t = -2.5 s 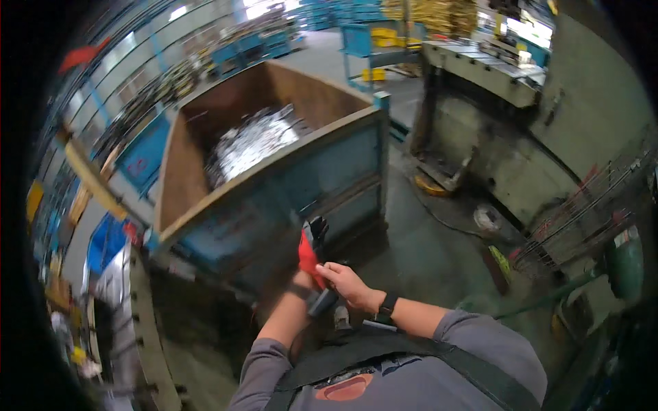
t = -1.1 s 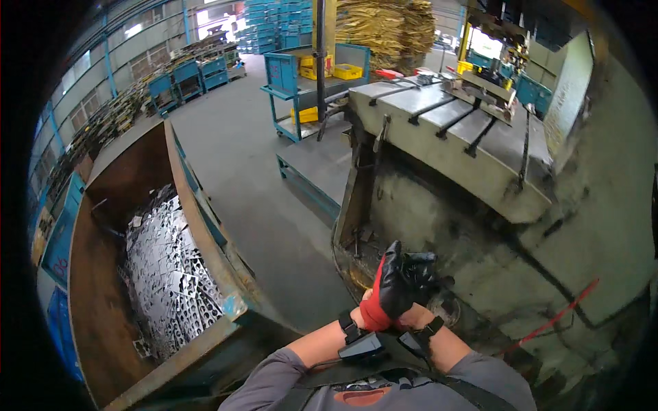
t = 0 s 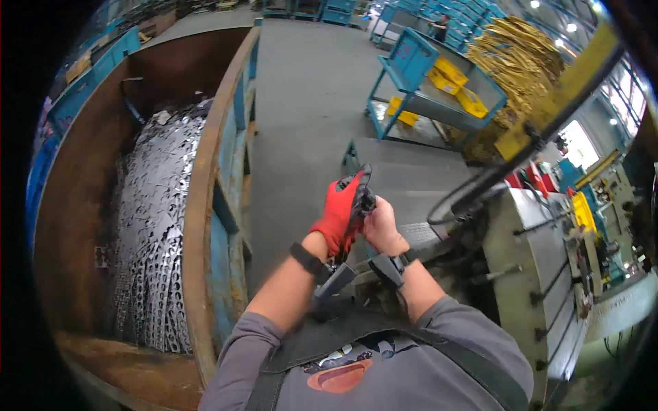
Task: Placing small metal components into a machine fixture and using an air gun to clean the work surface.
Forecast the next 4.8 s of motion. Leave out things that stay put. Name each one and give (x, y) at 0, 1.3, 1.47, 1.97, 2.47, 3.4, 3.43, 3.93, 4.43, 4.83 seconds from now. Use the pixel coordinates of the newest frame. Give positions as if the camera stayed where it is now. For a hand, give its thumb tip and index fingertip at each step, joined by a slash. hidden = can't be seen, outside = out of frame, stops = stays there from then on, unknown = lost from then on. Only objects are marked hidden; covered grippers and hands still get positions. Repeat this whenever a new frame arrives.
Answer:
left hand: (364, 176)/(365, 185) (373, 110)/(375, 111) (390, 121)/(392, 123) (439, 121)/(446, 118) (459, 107)/(462, 111) (485, 70)/(489, 72) (486, 69)/(490, 71) (499, 65)/(501, 66) (521, 118)/(521, 122) (510, 144)/(508, 148)
right hand: (365, 201)/(356, 191) (373, 118)/(370, 120) (391, 132)/(393, 133) (456, 125)/(454, 120) (474, 118)/(471, 116) (509, 54)/(504, 46) (509, 53)/(503, 44) (508, 59)/(504, 55) (549, 110)/(549, 111) (555, 179)/(562, 190)

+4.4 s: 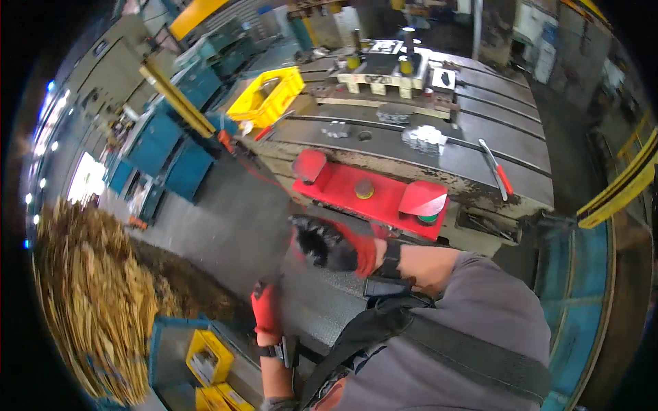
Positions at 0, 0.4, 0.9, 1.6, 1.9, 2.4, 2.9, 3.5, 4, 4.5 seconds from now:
stack of flat metal blanks: (425, 137) (425, 137) (436, 143) (424, 140) (425, 140) (426, 137) (408, 139) (396, 139) stops
left hand: (273, 283)/(278, 276) (287, 267)/(293, 265) (329, 166)/(341, 170) (416, 131)/(422, 135) (420, 133)/(423, 138) (410, 145)/(415, 144) (398, 137)/(408, 135) (385, 149)/(387, 125) (387, 150)/(389, 125) (386, 142)/(392, 116)
right hand: (316, 228)/(299, 227) (416, 158)/(439, 141) (452, 141)/(473, 149) (435, 139)/(447, 139) (436, 136)/(437, 141) (426, 143)/(429, 137) (414, 139)/(419, 132) (394, 150)/(415, 134) stops

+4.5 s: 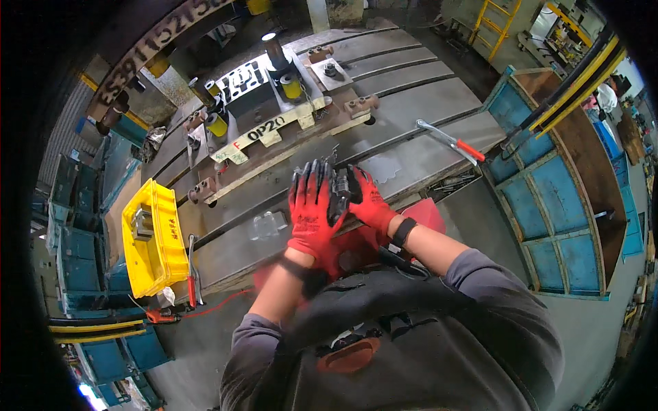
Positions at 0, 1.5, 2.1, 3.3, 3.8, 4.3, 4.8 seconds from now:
stack of flat metal blanks: (339, 187) (331, 187) (354, 182) (377, 167) stops
small notched metal plate: hidden hidden hidden hidden (383, 116) (260, 81) (243, 78)
left hand: (340, 206)/(327, 174) (327, 200)/(307, 173) (344, 191)/(335, 175) (238, 201)/(247, 196) (209, 314)/(221, 309) (258, 322)/(266, 322) (269, 319)/(277, 324)
right hand: (344, 205)/(354, 166) (350, 206)/(353, 166) (372, 181)/(372, 156) (402, 156)/(403, 158) (410, 126)/(405, 124) (286, 63)/(286, 67) (256, 62)/(264, 58)

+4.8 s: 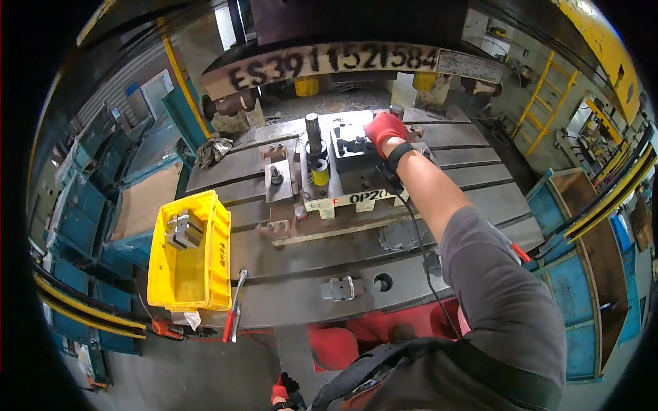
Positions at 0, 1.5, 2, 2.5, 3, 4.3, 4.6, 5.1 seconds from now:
small notched metal plate: (352, 134) (352, 131) (352, 131) (352, 131) hidden (355, 134) (349, 134) (342, 242)
left hand: (281, 366)/(289, 373) (313, 354)/(313, 348) (314, 349)/(314, 343) (307, 347)/(305, 339) (315, 356)/(315, 348) (347, 135)/(330, 133) (339, 109)/(329, 111) (313, 241)/(318, 230)
right hand: (372, 123)/(377, 122) (512, 297)/(505, 298) (465, 309)/(463, 306) (455, 306)/(456, 301) (460, 309)/(461, 308) (472, 261)/(469, 259) (471, 260)/(468, 258) (484, 251)/(490, 245)

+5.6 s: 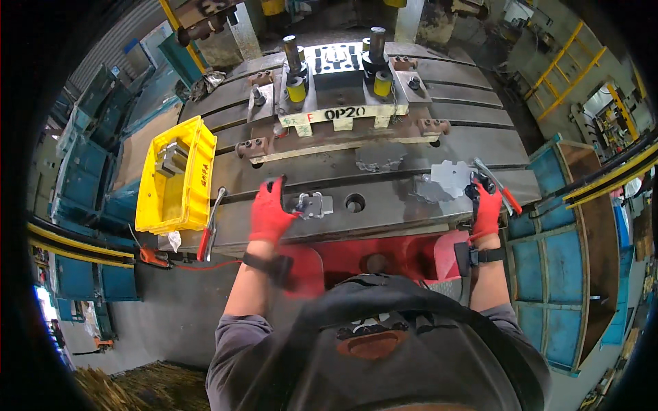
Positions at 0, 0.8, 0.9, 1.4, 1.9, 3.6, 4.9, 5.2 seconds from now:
small notched metal plate: (450, 178) (349, 54) (335, 56) (335, 51) (333, 56) hidden (339, 56) (333, 56)
left hand: (298, 214)/(283, 179) (298, 218)/(282, 186) (264, 224)/(258, 208) (260, 290)/(259, 294) (276, 290)/(273, 294) (285, 270)/(283, 268) (328, 57)/(308, 55) (326, 43)/(315, 47)
right hand: (474, 179)/(479, 172) (366, 51)/(372, 47) (353, 47)/(363, 46) (352, 42)/(363, 37) (322, 76)/(330, 60) (446, 256)/(448, 249) (445, 194)/(459, 189) (445, 195)/(459, 189)

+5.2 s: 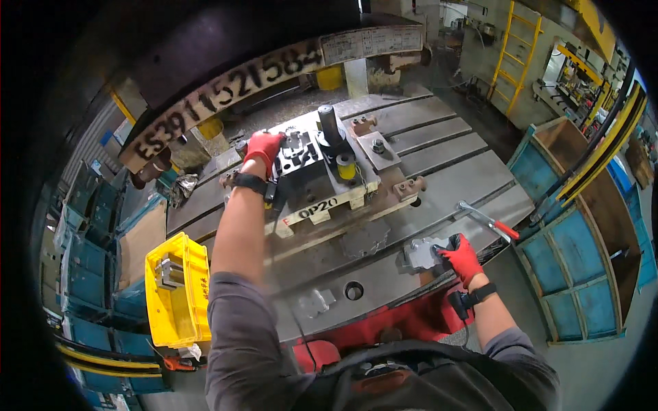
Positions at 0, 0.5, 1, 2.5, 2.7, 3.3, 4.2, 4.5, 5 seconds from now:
small notched metal plate: (295, 142) (311, 245) (319, 297) stops
small notched metal plate: (425, 252) (429, 249) (429, 246) (296, 145) stops
left hand: (284, 132)/(276, 137) (283, 247)/(289, 236) (310, 308)/(290, 286) (292, 377)/(299, 378) (290, 374)/(297, 375) (311, 370)/(307, 362) (308, 361)/(309, 360) (309, 359)/(308, 357) (278, 354)/(278, 351)
right hand: (440, 251)/(453, 239) (442, 246)/(451, 240) (441, 244)/(453, 234) (307, 131)/(315, 125) (306, 137)/(311, 120) (467, 231)/(475, 215) (454, 300)/(460, 290) (454, 303)/(460, 290) (480, 287)/(485, 281)

